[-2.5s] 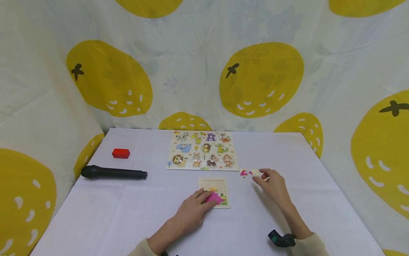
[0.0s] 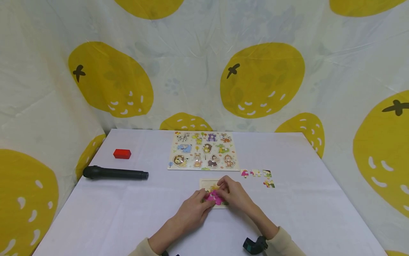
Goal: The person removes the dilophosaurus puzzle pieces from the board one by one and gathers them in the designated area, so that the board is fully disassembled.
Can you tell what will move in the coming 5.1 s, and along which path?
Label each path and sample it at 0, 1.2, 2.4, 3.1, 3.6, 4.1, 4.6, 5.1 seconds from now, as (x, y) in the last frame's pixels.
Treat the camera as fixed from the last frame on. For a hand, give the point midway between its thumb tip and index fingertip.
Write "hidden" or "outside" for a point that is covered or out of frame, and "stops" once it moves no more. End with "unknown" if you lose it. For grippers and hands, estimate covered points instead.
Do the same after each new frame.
pink and yellow puzzle piece: (215, 190) (249, 184) (258, 184) stops
right hand: (221, 190) (257, 183) (263, 189) (263, 187) (255, 181) (237, 180) (221, 187) (213, 193)

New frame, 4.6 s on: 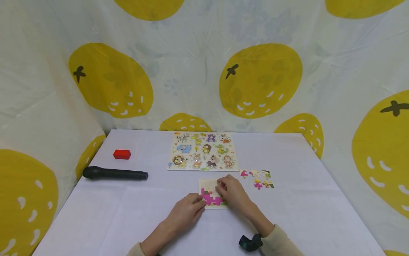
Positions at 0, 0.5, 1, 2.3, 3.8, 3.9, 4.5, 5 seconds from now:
pink and dark green edge puzzle piece: (206, 193) (206, 193) (205, 192) (213, 187) (247, 185) stops
right hand: (220, 187) (212, 193) (212, 193) (221, 186) (257, 184) (256, 185) (253, 188) (251, 184)

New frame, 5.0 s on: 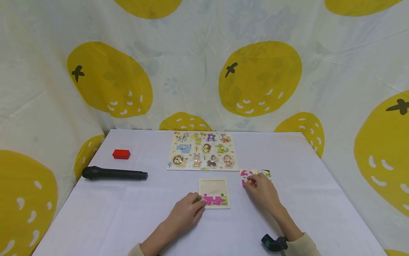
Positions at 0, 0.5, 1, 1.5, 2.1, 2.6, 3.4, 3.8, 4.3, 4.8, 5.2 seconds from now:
green corner puzzle piece: (224, 201) (224, 201) (224, 201) (224, 199) (224, 199) (224, 198) (226, 197) (234, 195) (246, 195) (260, 195) (267, 195)
right hand: (251, 183) (239, 184) (230, 192) (227, 201) (227, 202) (228, 200) (232, 197) (240, 195) (254, 193) (269, 193) (276, 194)

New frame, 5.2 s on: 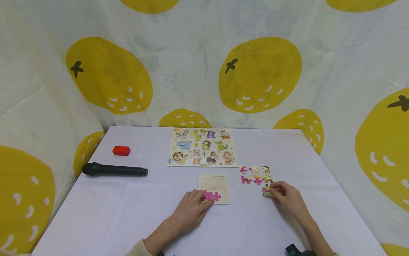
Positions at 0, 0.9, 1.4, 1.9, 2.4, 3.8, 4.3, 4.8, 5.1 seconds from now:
right hand: (275, 190) (276, 192) (276, 191) (267, 183) (249, 181) (220, 198) (220, 197) (222, 194) (227, 192)

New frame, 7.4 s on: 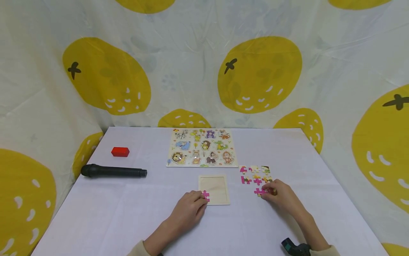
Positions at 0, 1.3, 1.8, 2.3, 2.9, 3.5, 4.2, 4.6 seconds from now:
pink and green corner puzzle piece: (206, 195) (206, 195) (206, 195) (206, 195) (205, 197) (205, 197) (206, 197) (215, 192)
right hand: (267, 195) (245, 181) (226, 187) (214, 196) (210, 198) (210, 196) (211, 194) (221, 190)

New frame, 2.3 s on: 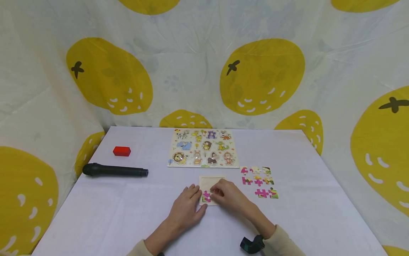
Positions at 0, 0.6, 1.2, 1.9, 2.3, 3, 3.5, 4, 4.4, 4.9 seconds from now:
pink and green corner puzzle piece: (206, 197) (206, 197) (206, 197) (208, 197) (217, 192) (242, 188) (250, 191) stops
right hand: (215, 196) (211, 198) (211, 196) (212, 194) (222, 190) (247, 186) (256, 189) (254, 193) (253, 195) (249, 176)

